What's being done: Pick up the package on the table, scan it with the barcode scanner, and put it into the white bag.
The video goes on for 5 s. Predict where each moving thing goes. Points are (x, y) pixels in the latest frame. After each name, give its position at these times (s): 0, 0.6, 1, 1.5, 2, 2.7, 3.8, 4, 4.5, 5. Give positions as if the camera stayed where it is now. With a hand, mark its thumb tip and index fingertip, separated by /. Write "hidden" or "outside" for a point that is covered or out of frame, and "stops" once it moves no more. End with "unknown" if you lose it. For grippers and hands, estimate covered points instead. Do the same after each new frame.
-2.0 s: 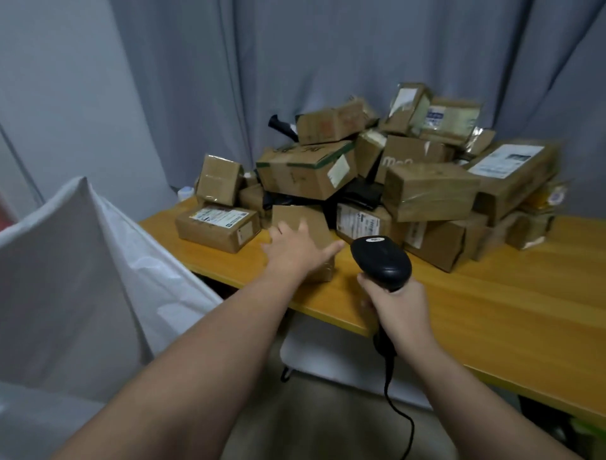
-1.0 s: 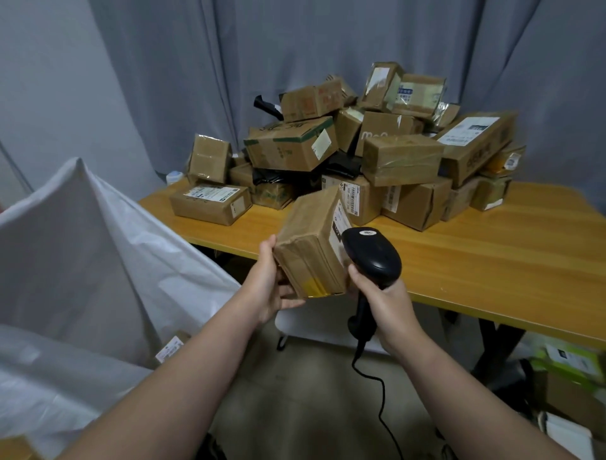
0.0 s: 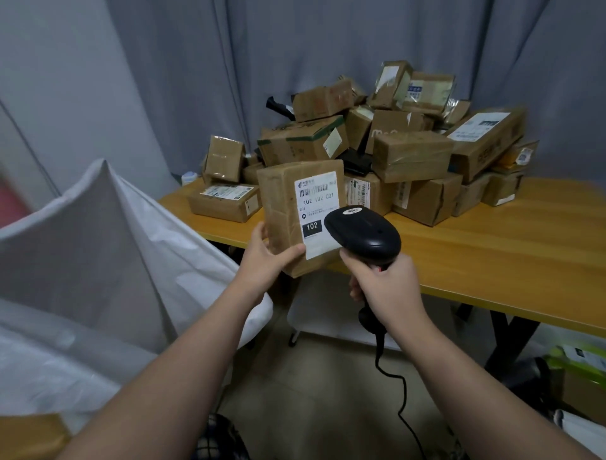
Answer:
black barcode scanner: (365, 245) (372, 241) (370, 245) (374, 254) (368, 254) (243, 271) (214, 290) (217, 257) (288, 183) (295, 180)
cardboard box labeled 102: (303, 214) (302, 220) (301, 220) (294, 217) (293, 217) (146, 257) (164, 364) hidden hidden hidden
left hand: (307, 245)/(267, 216) (307, 249)/(271, 224) (307, 249)/(271, 224) (300, 246)/(264, 220) (299, 246)/(263, 221) (168, 276)/(116, 277) (155, 375)/(150, 379) (181, 298)/(175, 299) (246, 192)/(233, 180) (247, 209)/(238, 203)
right hand: (341, 252)/(347, 266) (349, 247)/(353, 266) (348, 250)/(352, 268) (351, 261)/(356, 281) (345, 260)/(349, 279) (229, 285)/(239, 286) (206, 302)/(215, 303) (204, 265)/(218, 270) (273, 185)/(277, 200) (279, 179)/(283, 192)

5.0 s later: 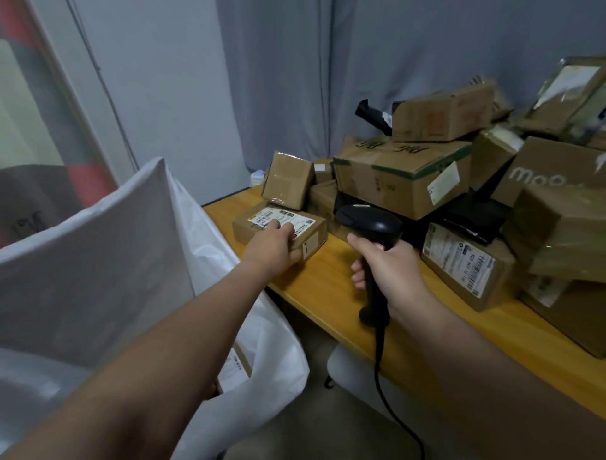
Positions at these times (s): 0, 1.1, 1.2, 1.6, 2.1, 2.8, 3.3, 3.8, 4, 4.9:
black barcode scanner: (371, 237) (404, 297) (414, 320) (446, 392) (412, 399) (393, 365) (248, 317) (240, 328) (237, 333) (505, 296)
flat cardboard box with yellow-cornered label: (280, 230) (339, 301) (342, 314) (313, 291) (306, 290) (289, 279) (168, 300) (200, 349) (199, 344) hidden
left hand: (301, 248)/(291, 237) (341, 297)/(315, 297) (357, 326)/(350, 331) (320, 341)/(287, 306) (312, 336)/(282, 298) (304, 323)/(270, 289) (189, 331)/(163, 327) (191, 362)/(183, 356) (189, 362)/(180, 354) (375, 274)/(362, 234)
right hand: (348, 232)/(351, 248) (373, 302)/(376, 305) (381, 325)/(386, 322) (397, 393)/(412, 427) (372, 403)/(382, 426) (355, 379)/(360, 383) (233, 334)/(245, 332) (233, 343)/(244, 346) (229, 347)/(241, 350) (464, 294)/(479, 330)

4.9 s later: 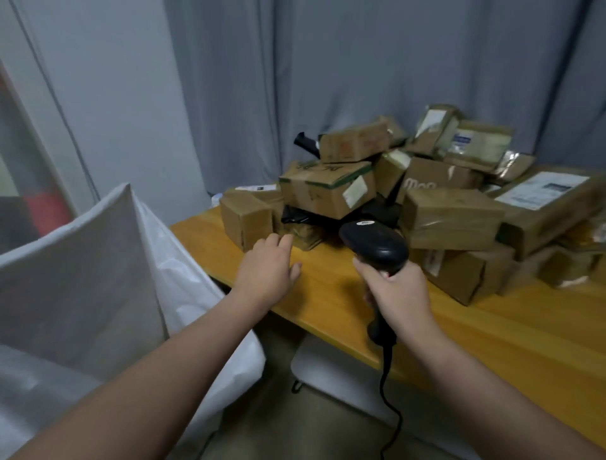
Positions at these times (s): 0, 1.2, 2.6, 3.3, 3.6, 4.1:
black barcode scanner: (375, 255) (507, 244) (426, 329) (430, 329) (421, 324) (245, 299)
taped cardboard box labeled 032: (451, 219) (402, 191) (348, 274) (337, 264) (337, 265) (193, 289)
left hand: (303, 256)/(293, 230) (394, 220)/(376, 207) (358, 310)/(318, 278) (346, 302)/(308, 266) (349, 306)/(312, 270) (215, 323)/(182, 308)
right hand: (352, 257)/(364, 280) (475, 240)/(471, 255) (401, 331)/(403, 340) (404, 333)/(408, 341) (396, 330)/(399, 338) (228, 315)/(243, 330)

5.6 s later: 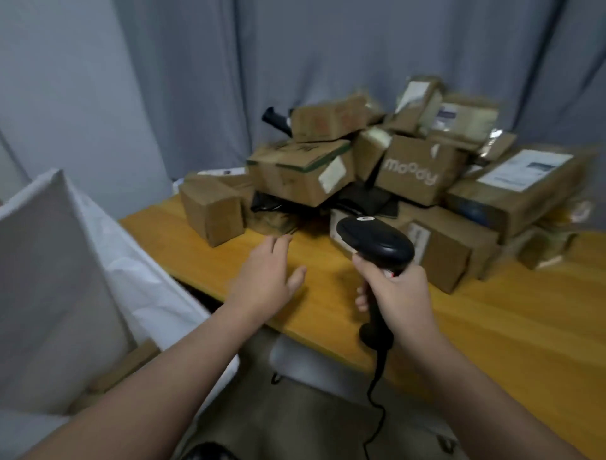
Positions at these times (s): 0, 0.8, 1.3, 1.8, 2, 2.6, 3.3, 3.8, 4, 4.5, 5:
black barcode scanner: (376, 253) (604, 196) outside (495, 316) (493, 324) (487, 344) (486, 348) (494, 361) (493, 366) (418, 322) (191, 294)
small cardboard box labeled 070: (462, 121) (474, 116) (529, 115) (424, 288) (410, 300) (387, 285) (383, 282) (381, 279) (384, 282) (345, 270) (105, 307)
left hand: (307, 262)/(291, 228) (508, 132)/(468, 78) (519, 170)/(487, 104) (411, 302)/(380, 297) (406, 322)/(371, 284) (388, 316)/(345, 264) (385, 308)/(343, 260) (382, 302)/(338, 260) (384, 305)/(341, 264) (355, 298)/(306, 252) (142, 320)/(99, 317)
right hand: (352, 256)/(356, 272) (572, 188)/(573, 212) outside (453, 312)/(464, 297) (453, 319)/(468, 299) (451, 339)/(456, 357) (450, 343)/(456, 359) (454, 357)/(465, 365) (453, 366)/(460, 371) (382, 325)/(387, 332) (174, 306)/(187, 324)

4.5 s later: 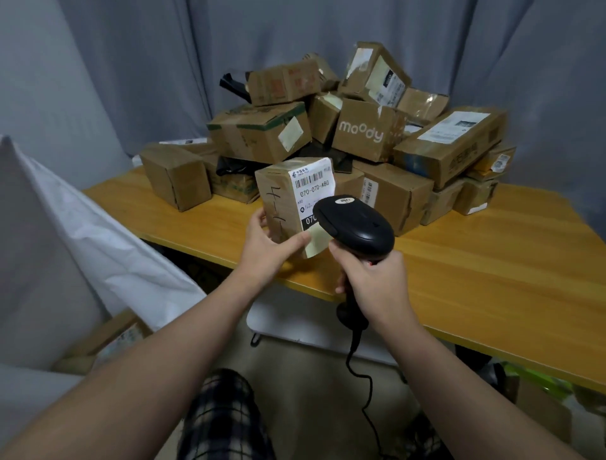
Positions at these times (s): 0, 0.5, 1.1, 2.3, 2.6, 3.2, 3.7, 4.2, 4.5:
black barcode scanner: (355, 237) (160, 245) (166, 287) (390, 187) (358, 155) (330, 164) (323, 196) (323, 197) (297, 180)
small cardboard box labeled 070: (297, 205) (84, 267) (163, 356) hidden hidden (153, 348) stops
cardboard box with red print: (283, 83) (283, 83) (283, 83) (283, 83) (283, 83) (283, 83) (283, 83) (226, 152) (213, 154)
P&G cardboard box with green tape: (259, 132) (259, 132) (259, 132) (259, 132) (260, 134) (245, 147) (248, 212) (262, 212) (262, 212)
left hand: (309, 234)/(265, 202) (113, 275)/(67, 279) (173, 347)/(157, 342) (305, 168)/(287, 118) (277, 161)/(280, 101) (240, 187)/(244, 123) (241, 264)/(257, 206) (255, 150)/(206, 107) (249, 149)/(219, 119)
right hand: (327, 244)/(332, 249) (145, 257)/(159, 271) (154, 301)/(164, 299) (371, 184)/(371, 193) (341, 155)/(342, 165) (314, 165)/(316, 172) (303, 196)/(310, 200) (305, 201)/(310, 203) (281, 182)/(285, 185)

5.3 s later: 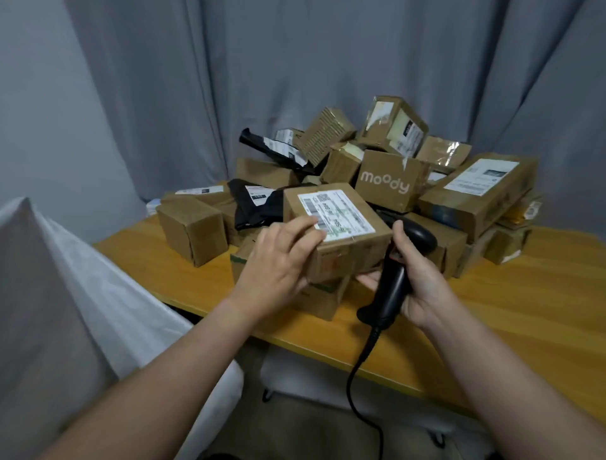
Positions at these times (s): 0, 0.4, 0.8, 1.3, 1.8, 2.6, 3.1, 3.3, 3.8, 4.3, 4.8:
black barcode scanner: (402, 256) (488, 276) (492, 308) (485, 344) (483, 350) (391, 303) (178, 330) (165, 345) (186, 345) (297, 301) (412, 295)
cardboard box with red print: (336, 230) (434, 254) (418, 262) (424, 285) (421, 281) (335, 265) (47, 353) (92, 367) (122, 365) (120, 393) hidden
P&G cardboard box with green tape: (289, 277) (289, 277) (289, 277) (289, 277) (289, 277) (289, 277) (289, 277) (289, 277) (289, 277) (289, 277) (308, 274)
left hand: (318, 266)/(318, 226) (379, 247)/(341, 218) (367, 253)/(341, 237) (373, 248)/(354, 223) (373, 244)/(350, 218) (290, 243)/(268, 227) (73, 369)/(48, 376) (113, 386)/(69, 393) (137, 361)/(118, 360) (231, 300)/(220, 277) (292, 259)/(270, 245)
right hand: (386, 224)/(366, 241) (451, 274)/(443, 260) (451, 311)/(453, 308) (447, 348)/(454, 363) (445, 355)/(449, 368) (356, 314)/(364, 328) (167, 349)/(185, 357) (152, 368)/(165, 360) (184, 366)/(182, 356) (276, 324)/(281, 309) (384, 299)/(393, 289)

